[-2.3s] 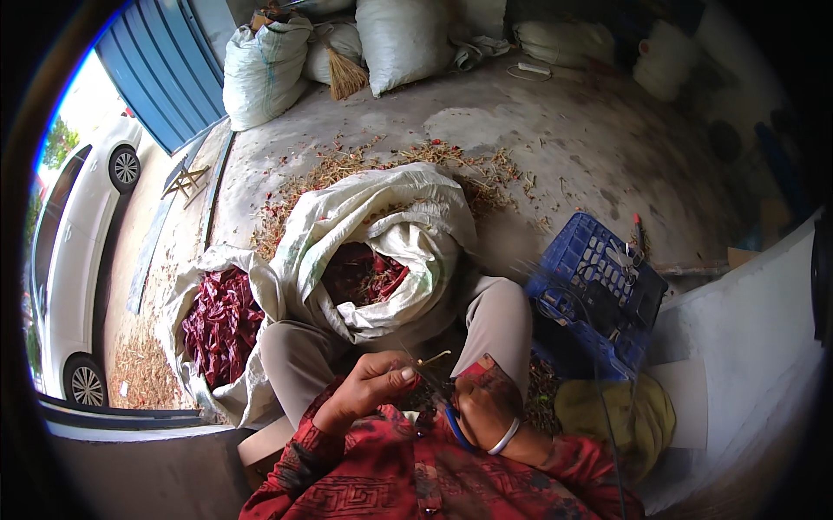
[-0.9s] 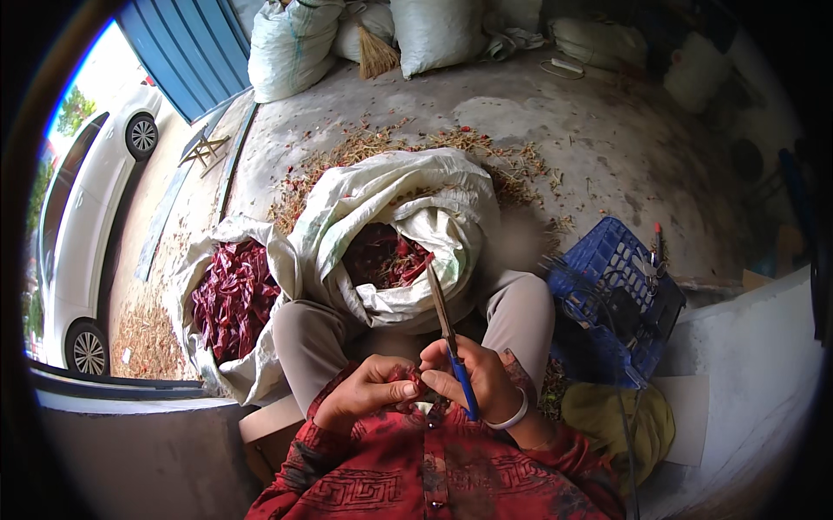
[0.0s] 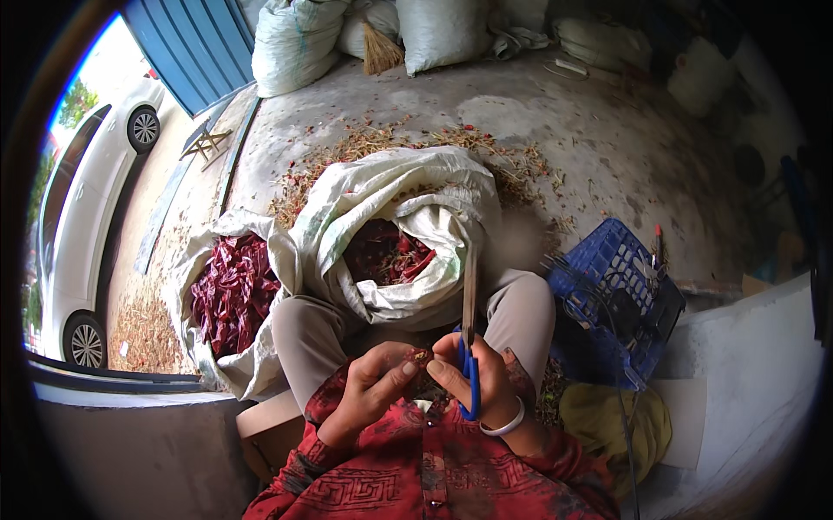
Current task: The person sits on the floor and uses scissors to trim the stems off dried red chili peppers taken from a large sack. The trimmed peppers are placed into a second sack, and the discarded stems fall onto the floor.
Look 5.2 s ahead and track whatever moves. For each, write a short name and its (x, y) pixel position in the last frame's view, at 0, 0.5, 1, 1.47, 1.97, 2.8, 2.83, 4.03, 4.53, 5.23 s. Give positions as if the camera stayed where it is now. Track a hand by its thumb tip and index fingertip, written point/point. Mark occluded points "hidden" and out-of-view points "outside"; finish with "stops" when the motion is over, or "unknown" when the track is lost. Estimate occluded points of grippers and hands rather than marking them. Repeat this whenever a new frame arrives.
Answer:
blue-handled scissors: (467, 343) (454, 377) (456, 384) (464, 394) (459, 386) (444, 360) (439, 356) (463, 371) (460, 375) (464, 380)
left hand: (410, 366)/(415, 356) (397, 367)/(407, 358) (407, 376)/(415, 373) (419, 369)/(423, 368) (417, 378)/(419, 373) (304, 307)/(333, 296) (323, 308)/(353, 298) (409, 355)/(414, 339) (415, 364)/(404, 366) (410, 356)/(411, 348)
right hand: (430, 371)/(442, 351) (450, 398)/(480, 364) (470, 396)/(483, 375) (450, 416)/(480, 396) (460, 399)/(483, 387) (416, 383)/(431, 370) (410, 378)/(426, 364) (453, 395)/(476, 362) (452, 394)/(479, 372) (449, 409)/(472, 382)

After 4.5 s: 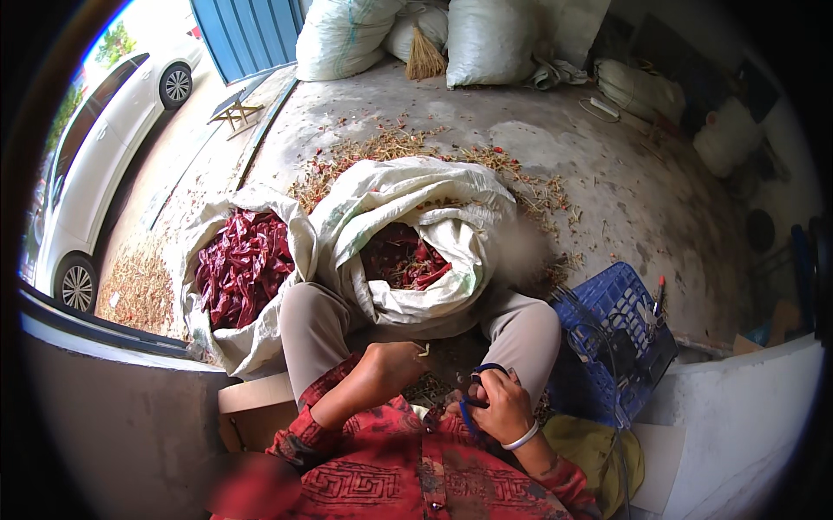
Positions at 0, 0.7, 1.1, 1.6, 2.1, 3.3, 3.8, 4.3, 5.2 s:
blue-handled scissors: (463, 387) (467, 392) (464, 386) (462, 392) (460, 403) (471, 354) (466, 359) (474, 338) (476, 330)
handful of dried red chilies: (413, 356) (421, 355) (420, 360) (417, 375) (422, 375) hidden hidden hidden hidden
handful of dried red chilies: hidden hidden hidden hidden hidden hidden (422, 282) (391, 252) (433, 342)
left hand: (425, 369)/(413, 370) (422, 361)/(424, 353) (422, 370)/(426, 361) (417, 385)/(422, 381) (423, 382)/(425, 383) (368, 272)/(368, 263) (421, 292)/(416, 291) (397, 260)/(400, 258) (427, 337)/(437, 334)
right hand: (453, 404)/(482, 387) (449, 418)/(474, 396) (450, 418)/(484, 377) (448, 432)/(484, 388) (468, 412)/(478, 401) (458, 372)/(477, 368) (452, 374)/(468, 370) (449, 355)/(463, 350) (446, 353)/(453, 345)

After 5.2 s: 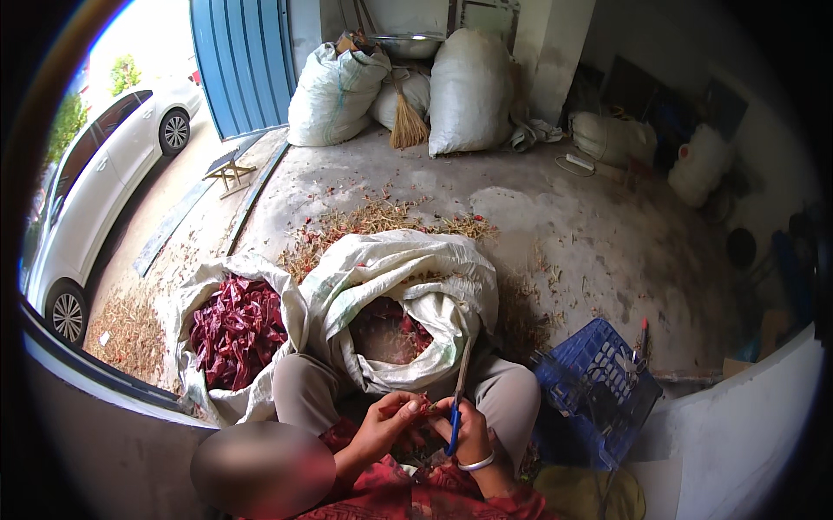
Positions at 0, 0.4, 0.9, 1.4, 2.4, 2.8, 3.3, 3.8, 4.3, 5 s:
blue-handled scissors: (458, 396) (462, 399) (476, 401) (461, 401) (453, 441) (446, 453) (442, 451) (441, 457) (449, 450) (445, 449)
handful of dried red chilies: (419, 408) (421, 415) (428, 428) (413, 422) (393, 414) (395, 418) (403, 410) (397, 416) (400, 422) (402, 426)
left hand: (413, 405)/(422, 402) (418, 420)/(412, 419) (408, 436)/(420, 406) (415, 424)/(423, 414) (396, 416)/(402, 412) (398, 422)/(402, 414) (403, 417)/(405, 411) (404, 421)/(406, 421) (408, 426)/(410, 423) (408, 434)/(413, 425)
right hand: (431, 418)/(437, 410) (438, 419)/(440, 410) (450, 419)/(451, 412) (435, 422)/(435, 413) (442, 460)/(471, 444) (435, 478)/(444, 472) (436, 466)/(433, 474) (446, 470)/(432, 482) (434, 484)/(452, 452) (427, 478)/(455, 440)

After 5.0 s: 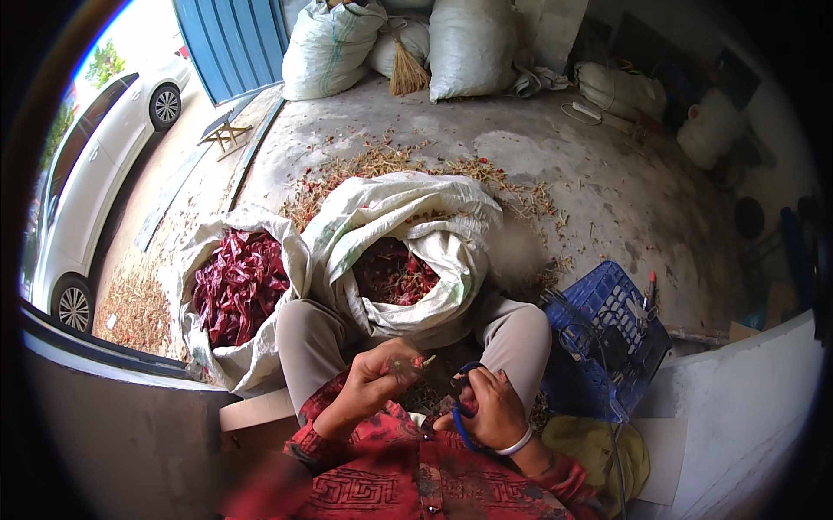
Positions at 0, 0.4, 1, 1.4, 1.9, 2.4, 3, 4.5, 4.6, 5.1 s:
blue-handled scissors: (454, 391) (456, 390) (471, 404) (469, 403) (467, 399) (461, 400) (460, 398) (470, 362) (470, 354) (419, 283)
handful of dried red chilies: (409, 367) (410, 361) (439, 373) (439, 378) (429, 382) (429, 380) (424, 379) hidden hidden hidden
left hand: (415, 375)/(420, 365) (416, 371)/(422, 359) (448, 376)/(448, 379) (446, 381)/(445, 383) (446, 388)/(447, 389) (432, 368)/(429, 376) (428, 375)/(433, 377) (400, 294)/(399, 292) (409, 290)/(408, 289) (381, 226)/(375, 216)
right hand: (435, 424)/(464, 382) (436, 412)/(476, 396) (458, 422)/(472, 418) (455, 424)/(467, 412) (458, 417)/(492, 404) (473, 415)/(454, 435) (443, 424)/(477, 400) (458, 366)/(455, 380) (459, 356)/(451, 372) (410, 274)/(406, 293)

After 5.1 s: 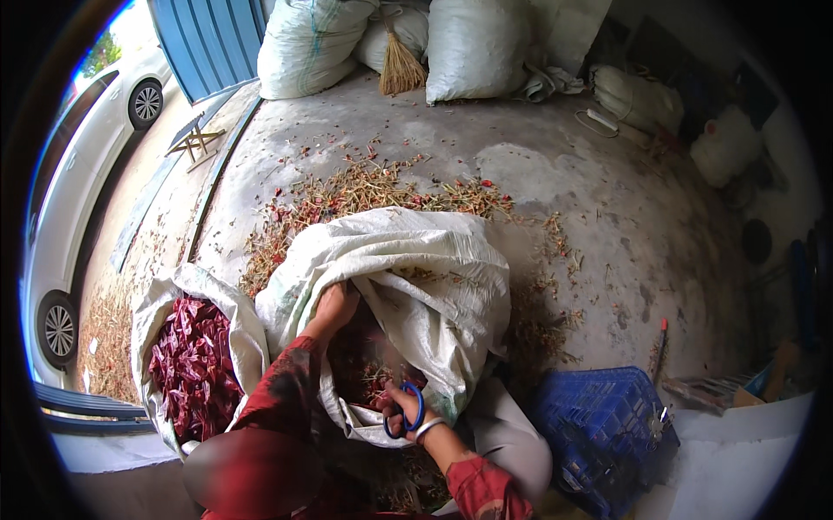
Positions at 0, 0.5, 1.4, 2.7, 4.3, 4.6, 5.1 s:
blue-handled scissors: (402, 387) (444, 315) (462, 317) (494, 327) (398, 421) (429, 428) (463, 404)
large white woven sack of chilies: (388, 318) (389, 312) (399, 304) (415, 342) (416, 373) (405, 369) (393, 360)
left hand: (356, 296)/(349, 279) (373, 296)/(371, 287) (341, 271)/(341, 257) (386, 350)/(363, 299) (332, 319)/(347, 321) (311, 319)/(312, 323) (381, 418)/(387, 403)
right hand: (391, 378)/(386, 398) (426, 319)/(418, 328) (439, 321)/(430, 329) (465, 325)/(460, 327) (384, 429)/(389, 430) (409, 441)/(416, 439) (446, 410)/(460, 408)

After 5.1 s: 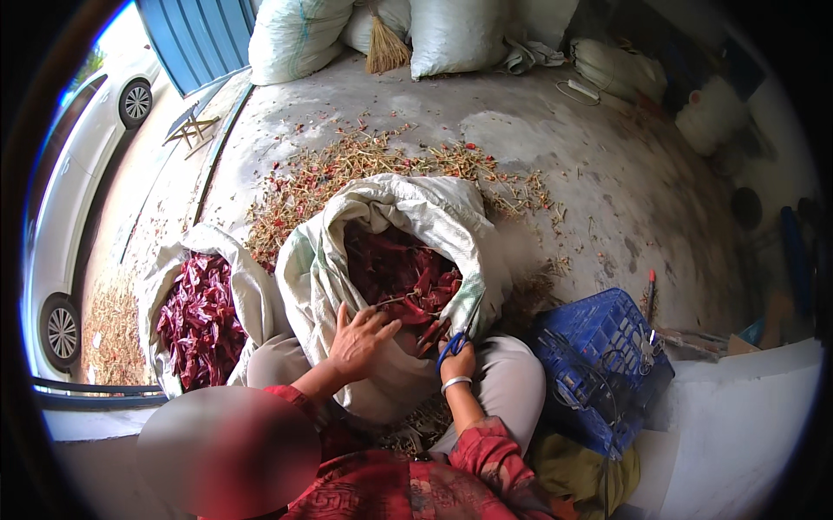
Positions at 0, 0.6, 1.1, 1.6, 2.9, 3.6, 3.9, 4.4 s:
blue-handled scissors: (458, 338) (454, 354) (438, 403) (461, 409) (457, 459) (453, 455) (441, 451) (435, 455)
dried red chili pepper: hidden (427, 349) (415, 420) (417, 439) (379, 427) (379, 429) (374, 417) (373, 423)
left hand: (381, 340)/(387, 325) (369, 384)/(370, 362) (415, 425)/(411, 410) (418, 446)/(416, 434) (379, 435)/(380, 424) (385, 435)/(383, 427) (377, 426)/(378, 416) (372, 427)/(378, 418)
right hand: (443, 344)/(456, 343) (432, 366)/(438, 365) (422, 419)/(433, 414) (430, 430)/(434, 429) (450, 489)/(485, 463) (448, 481)/(484, 457) (429, 475)/(463, 459) (424, 477)/(450, 465)

